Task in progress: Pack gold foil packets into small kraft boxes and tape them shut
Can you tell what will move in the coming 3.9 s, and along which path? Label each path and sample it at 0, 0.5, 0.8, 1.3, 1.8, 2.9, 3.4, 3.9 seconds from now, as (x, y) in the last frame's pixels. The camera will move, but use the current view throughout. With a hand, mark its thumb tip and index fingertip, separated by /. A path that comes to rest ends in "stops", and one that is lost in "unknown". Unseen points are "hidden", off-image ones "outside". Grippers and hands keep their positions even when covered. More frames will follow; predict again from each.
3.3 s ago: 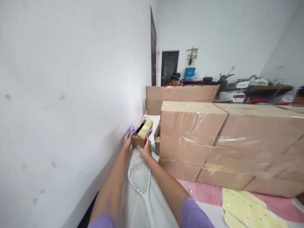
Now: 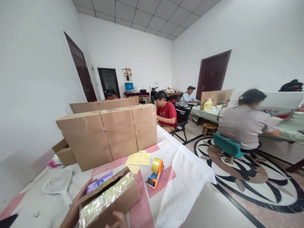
small kraft box with shiny tape: (110, 201) (107, 201) (102, 203) (98, 209) (97, 207) hidden (108, 190) (101, 200)

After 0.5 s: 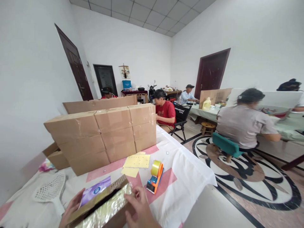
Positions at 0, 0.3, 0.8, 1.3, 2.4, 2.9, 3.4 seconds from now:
small kraft box with shiny tape: (104, 209) (97, 214) (93, 220) (91, 220) hidden (104, 197) (96, 211)
right hand: (130, 215)/(125, 195) (122, 215)/(118, 194) (108, 223)/(107, 197) (115, 219)/(102, 222) unknown

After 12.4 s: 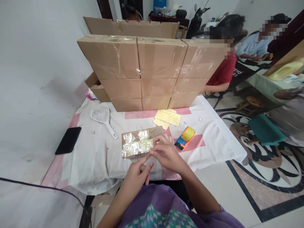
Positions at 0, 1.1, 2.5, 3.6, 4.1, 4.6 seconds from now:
small kraft box with shiny tape: (142, 142) (144, 145) (228, 135) (205, 100) (205, 100) hidden
small kraft box with open flaps: (98, 88) (98, 88) (98, 88) (98, 88) (90, 84) (96, 85)
left hand: (154, 162)/(153, 155) (128, 159)/(125, 154) unknown
right hand: (151, 150)/(152, 154) (159, 145)/(160, 127) (228, 146)/(257, 151) (184, 96)/(186, 90) (97, 98)/(103, 90) (99, 97)/(104, 88)

